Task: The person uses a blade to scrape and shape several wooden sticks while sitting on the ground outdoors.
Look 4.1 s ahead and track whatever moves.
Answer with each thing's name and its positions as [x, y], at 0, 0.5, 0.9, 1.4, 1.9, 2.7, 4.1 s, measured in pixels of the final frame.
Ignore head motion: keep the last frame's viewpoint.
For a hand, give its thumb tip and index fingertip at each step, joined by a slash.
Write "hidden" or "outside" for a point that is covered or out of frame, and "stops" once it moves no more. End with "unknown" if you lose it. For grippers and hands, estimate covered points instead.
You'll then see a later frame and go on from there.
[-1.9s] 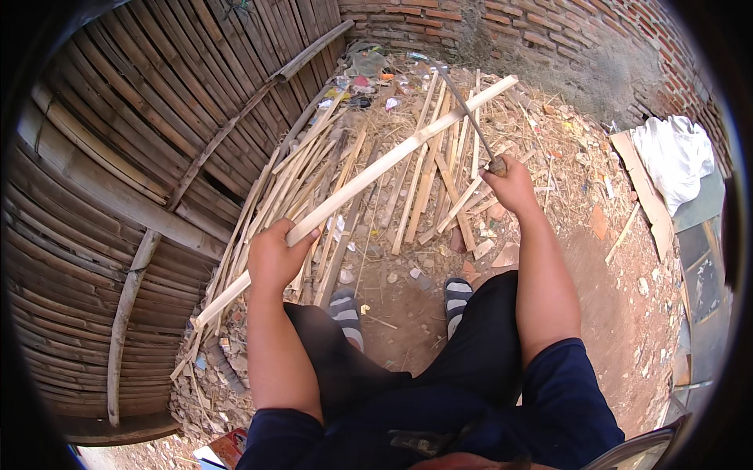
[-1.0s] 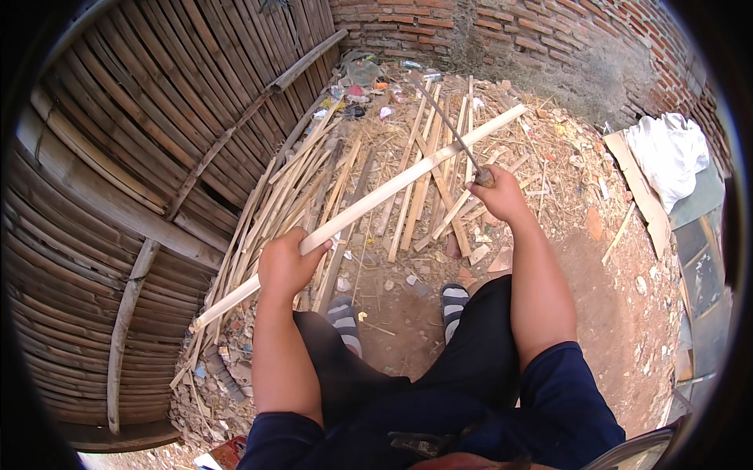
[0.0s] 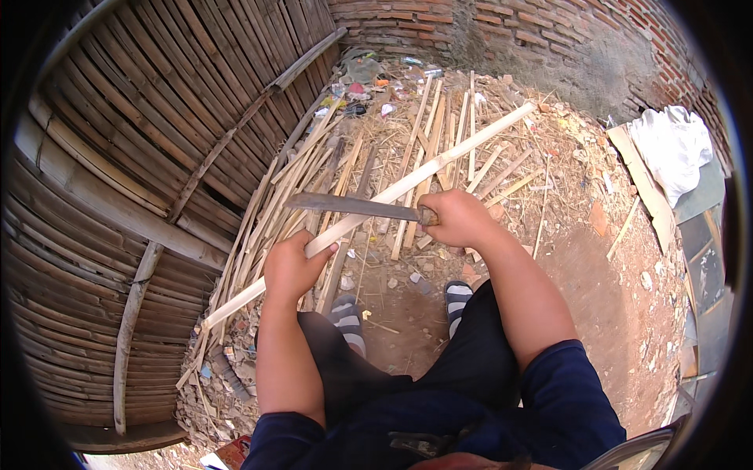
machete with wooden handle: [362, 207] [459, 132] [356, 215] [396, 169] [465, 124] [469, 125] [453, 127]
pale shaved bamboo strip: [371, 206] [364, 199] [367, 209] [365, 206] [358, 200] stops
right hand: [423, 230]/[426, 215] [469, 180]/[479, 170] [419, 229]/[423, 215] [443, 209]/[449, 196] [475, 179]/[482, 169] [476, 176]/[486, 168] [470, 182]/[479, 170]

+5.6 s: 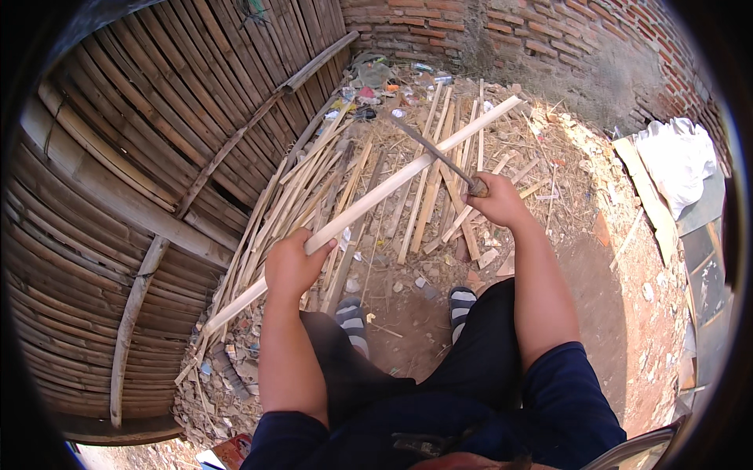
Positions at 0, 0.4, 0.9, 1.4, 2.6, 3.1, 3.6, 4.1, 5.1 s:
machete with wooden handle: [438, 154] [415, 167] [471, 138] [375, 211] [445, 150] [440, 153] [387, 201] [459, 146] [407, 175]
right hand: [465, 201]/[471, 189] [455, 212]/[460, 195] [483, 189]/[493, 179] [433, 233]/[437, 218] [469, 201]/[475, 185] [466, 201]/[472, 187] [440, 231]/[442, 212] [476, 196]/[485, 187] [454, 217]/[456, 199]

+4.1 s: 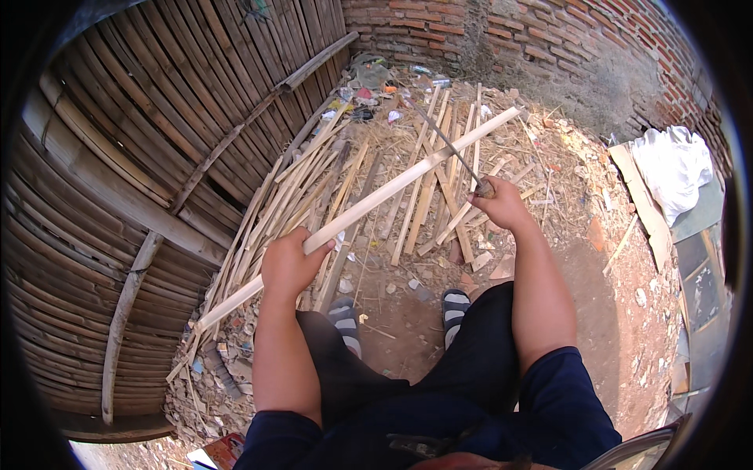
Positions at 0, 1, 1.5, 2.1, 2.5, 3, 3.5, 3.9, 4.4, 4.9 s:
machete with wooden handle: [453, 149] [400, 178] [462, 143] [390, 188] [431, 161] [420, 167] [384, 200] [459, 154] [377, 204] [451, 158]
right hand: [469, 200]/[478, 191] [447, 219]/[449, 202] [472, 196]/[481, 188] [438, 224]/[441, 207] [458, 209]/[465, 196] [453, 213]/[458, 199] [434, 231]/[436, 212] [471, 200]/[480, 191] [431, 235]/[433, 218] [464, 203]/[473, 191]

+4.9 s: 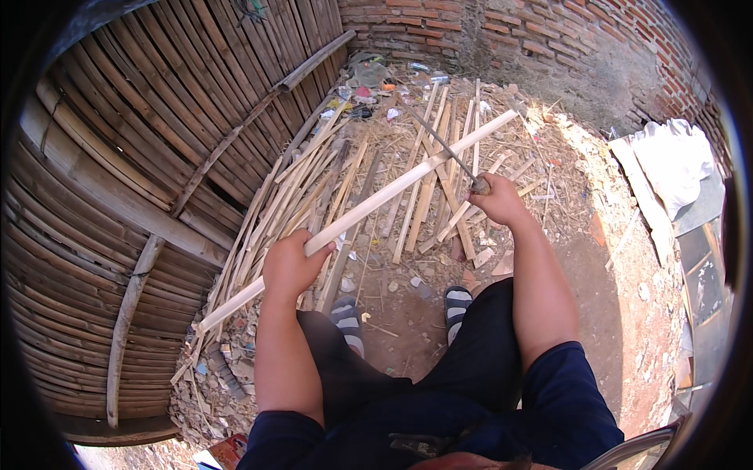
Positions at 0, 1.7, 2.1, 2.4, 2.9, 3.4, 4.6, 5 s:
machete with wooden handle: [452, 154] [441, 150] [389, 192] [454, 143] [382, 199] [427, 156] [388, 191] [446, 148]
right hand: [466, 199]/[474, 187] [463, 199]/[471, 187] [438, 222]/[441, 207] [470, 195]/[479, 184] [436, 226]/[440, 211] [457, 205]/[463, 190] [443, 222]/[446, 206] [470, 196]/[478, 184]

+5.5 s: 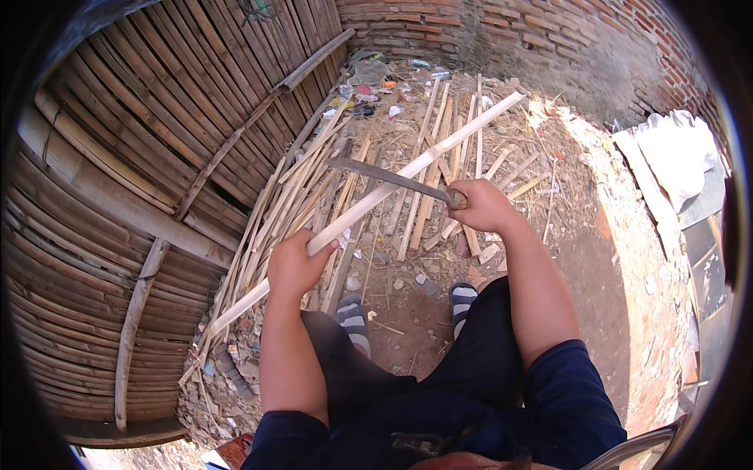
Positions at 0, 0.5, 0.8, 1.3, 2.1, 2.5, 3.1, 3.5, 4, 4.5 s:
machete with wooden handle: [398, 180] [401, 174] [397, 181] [397, 174] [359, 225] [504, 135] [562, 135] [570, 142] [554, 139] [530, 149]
pale shaved bamboo strip: [368, 202] [372, 202] [371, 201] [373, 200] [373, 202] [364, 200] [359, 119] [428, 169] stops
left hand: [334, 245]/[313, 248] [339, 244]/[317, 247] [334, 245]/[312, 248] [341, 244]/[320, 246] [348, 248]/[326, 246] [336, 250]/[316, 251] [377, 149]/[357, 137] [412, 135]/[385, 106] [294, 287]/[279, 288] [303, 338]/[296, 333]
right hand: [449, 213]/[454, 201] [449, 213]/[453, 197] [447, 213]/[450, 199] [444, 212]/[447, 197] [423, 237]/[424, 220] [492, 171]/[499, 175] [529, 160]/[533, 166] [540, 165]/[544, 171] [525, 158]/[528, 162] [509, 150]/[513, 160]

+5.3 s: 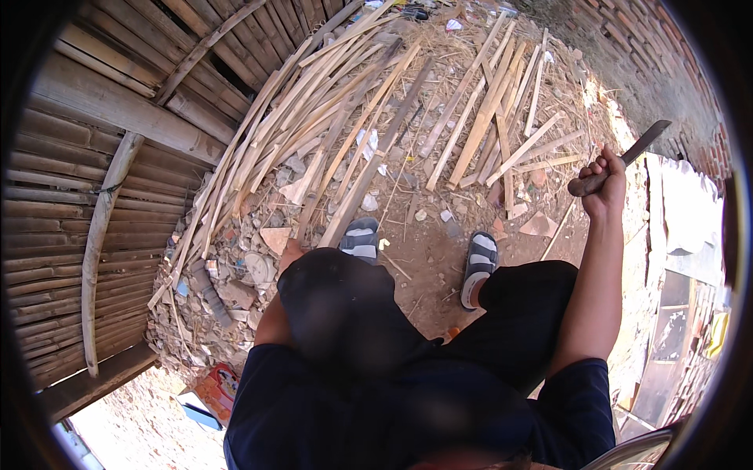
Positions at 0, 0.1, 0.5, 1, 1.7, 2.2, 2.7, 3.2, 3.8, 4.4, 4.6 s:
machete with wooden handle: [624, 160] [625, 164] [630, 168] [633, 170] [629, 101] [485, 124] [492, 118] [498, 113] [535, 98] [496, 113] [469, 121]
weathered brown bamboo strip: [338, 127] [345, 127] [371, 129] [341, 187] [400, 22] [493, 103] [496, 97] [507, 91] [501, 95] [512, 102] [514, 100]
left hand: [307, 248]/[296, 246] [300, 243]/[290, 244] [274, 244]/[269, 260] [189, 297]/[179, 313] [342, 113]/[291, 146] [459, 150]/[412, 155] [451, 154]/[416, 151] [458, 161]/[438, 161] [455, 160]/[431, 165] [456, 162]/[431, 169] [460, 161]/[436, 170]
right hand: [606, 144]/[606, 155] [608, 147]/[607, 157] [614, 151]/[613, 159] [617, 153]/[615, 161] [595, 152]/[594, 155] [540, 188]/[545, 170] [546, 184]/[552, 168] [551, 179]/[553, 163] [562, 168]/[571, 163] [544, 178]/[549, 163] [533, 181]/[536, 167]

